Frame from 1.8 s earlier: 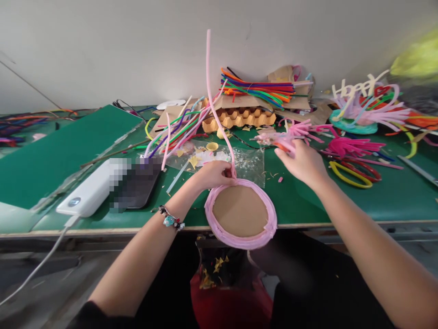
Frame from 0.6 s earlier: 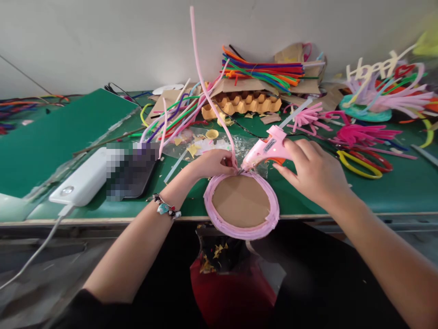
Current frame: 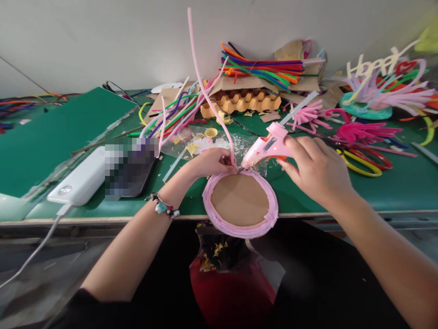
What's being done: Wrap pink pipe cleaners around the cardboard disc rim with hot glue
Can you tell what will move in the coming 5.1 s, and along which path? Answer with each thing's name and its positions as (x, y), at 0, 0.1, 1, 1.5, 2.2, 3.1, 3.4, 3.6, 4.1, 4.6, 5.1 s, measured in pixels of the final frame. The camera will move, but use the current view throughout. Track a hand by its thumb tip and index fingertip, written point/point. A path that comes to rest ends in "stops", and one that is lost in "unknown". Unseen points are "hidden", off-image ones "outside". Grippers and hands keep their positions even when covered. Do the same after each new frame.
pink hot glue gun: (272, 145) (273, 146) (276, 145) (277, 145) (282, 144) (286, 146) (285, 146) (283, 144) (287, 146) (289, 150) (288, 150)
right hand: (282, 159)/(282, 143) (284, 159)/(281, 143) (289, 159)/(283, 141) (291, 158)/(286, 143) (295, 155)/(294, 143) (301, 157)/(300, 141) (293, 161)/(300, 141) (293, 159)/(298, 142) (300, 161)/(300, 144) (305, 166)/(302, 150) (306, 164)/(304, 148)

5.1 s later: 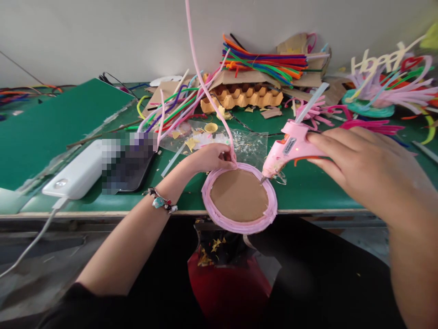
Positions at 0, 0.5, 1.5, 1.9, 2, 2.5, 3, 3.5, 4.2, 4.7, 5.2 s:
pink hot glue gun: (290, 145) (283, 140) (294, 152) (296, 156) (295, 158) (294, 159) (293, 152) (291, 150) (286, 166) (280, 171) (288, 155)
right hand: (308, 160)/(306, 144) (297, 150)/(298, 137) (318, 169)/(310, 155) (324, 176)/(311, 158) (315, 184)/(307, 157) (316, 180)/(307, 156) (311, 169)/(309, 156) (312, 164)/(306, 151) (313, 183)/(300, 169) (306, 187)/(293, 174) (300, 181)/(297, 156)

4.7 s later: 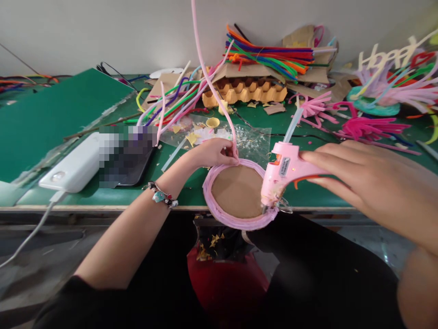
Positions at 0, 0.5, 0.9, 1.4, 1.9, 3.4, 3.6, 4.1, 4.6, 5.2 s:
cardboard disc with pink rim: (240, 193) (241, 194) (241, 195) (244, 195) (243, 199) (246, 201) (247, 204) (239, 193) (235, 179) (230, 176)
pink hot glue gun: (285, 167) (293, 150) (309, 126) (294, 135) (300, 133) stops
long pink pipe cleaner: (205, 73) (203, 70) (198, 57) (149, 89) (207, 17) (309, 80) (294, 32) outside (278, 38) outside
left hand: (237, 164)/(235, 162) (237, 164)/(234, 162) (236, 163)/(234, 163) (225, 166)/(223, 167) (221, 165)/(218, 164) (223, 171)/(222, 171) (225, 170)/(224, 171) (222, 155)/(226, 157) (227, 145)/(226, 147) (231, 133)/(229, 140)
right hand: (313, 184)/(297, 171) (306, 177)/(303, 152) (302, 144)/(309, 137) (291, 137)/(297, 129) (228, 156)/(205, 154) (242, 157)/(239, 164) (237, 154)/(237, 164) (236, 140)/(233, 152) (241, 138)/(240, 144) (237, 122)/(240, 131)

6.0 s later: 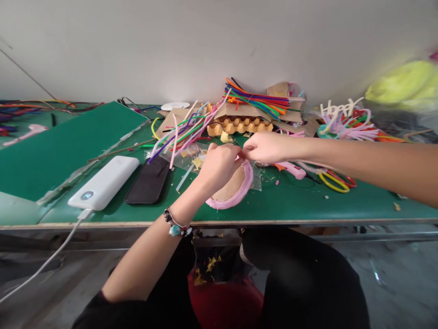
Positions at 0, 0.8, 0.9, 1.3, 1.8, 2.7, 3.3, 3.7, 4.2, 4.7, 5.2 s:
cardboard disc with pink rim: (231, 184) (225, 187) (225, 184) (229, 187) (228, 184) (226, 181) (238, 179) (245, 171) (244, 170) (240, 188) (241, 195)
long pink pipe cleaner: (305, 164) (336, 188) (341, 191) (362, 207) (360, 165) (355, 81) (341, 153) (309, 192) (321, 183) (345, 115) (326, 133)
left hand: (242, 158)/(240, 162) (240, 166)/(234, 170) (243, 165)/(238, 170) (243, 167)/(241, 171) (241, 164)/(235, 171) (239, 167)/(240, 174) (247, 167)/(243, 171) (249, 164)/(244, 169) (243, 157)/(244, 161) (243, 160)/(252, 152) (236, 168)/(240, 165)
right hand: (249, 156)/(252, 163) (250, 160)/(247, 163) (249, 161)/(250, 164) (251, 161)/(251, 166) (255, 163)/(247, 164) (253, 166)/(251, 169) (253, 162)/(253, 171) (256, 165)/(261, 168) (254, 167)/(260, 172) (257, 165)/(255, 168) (245, 162)/(242, 162)

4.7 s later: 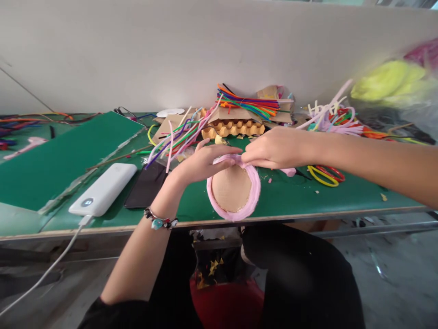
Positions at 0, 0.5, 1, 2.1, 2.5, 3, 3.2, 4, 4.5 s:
cardboard disc with pink rim: (233, 187) (234, 194) (244, 198) (252, 188) (252, 189) (250, 186) (247, 186) (249, 188) (250, 185)
long pink pipe cleaner: (319, 115) (307, 132) (297, 152) (301, 146) (300, 146) (304, 151) (301, 152) (307, 158) (302, 161)
left hand: (233, 160)/(242, 153) (229, 169)/(233, 166) (220, 182)/(227, 176) (238, 189)/(241, 184) (237, 192)/(241, 183) (234, 192)/(236, 184) (236, 193)/(237, 180) (235, 180)/(243, 172) (234, 180)/(241, 171)
right hand: (247, 165)/(246, 168) (237, 162)/(234, 163) (241, 174)/(241, 178) (250, 171)/(249, 180) (249, 171)/(249, 182) (246, 173)/(246, 179) (245, 176)/(244, 183) (245, 171)/(247, 180) (246, 168)/(251, 175)

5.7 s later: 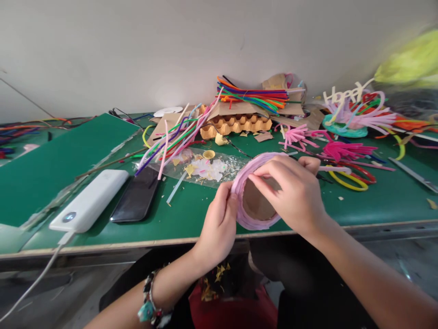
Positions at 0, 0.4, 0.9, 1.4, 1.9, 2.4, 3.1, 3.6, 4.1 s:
cardboard disc with pink rim: (260, 195) (259, 211) (253, 208) (259, 202) (259, 199) (258, 199) (262, 193) (266, 204) (261, 217)
long pink pipe cleaner: (325, 168) (319, 169) (328, 163) (327, 159) (332, 161) (331, 162) (275, 159) (263, 169) (261, 176)
left hand: (234, 195)/(243, 195) (235, 192)/(246, 191) (232, 189)/(235, 201) (235, 192)/(233, 203) (240, 197)/(234, 208) (241, 199)/(234, 209) (242, 201)/(236, 211) (251, 206)/(240, 215) (242, 194)/(246, 204)
right hand: (253, 172)/(259, 182) (249, 180)/(249, 188) (258, 173)/(257, 177) (257, 172)/(265, 181) (257, 174)/(266, 184) (257, 172)/(266, 184) (262, 169)/(263, 154) (260, 175)/(257, 167) (261, 181)/(250, 177)

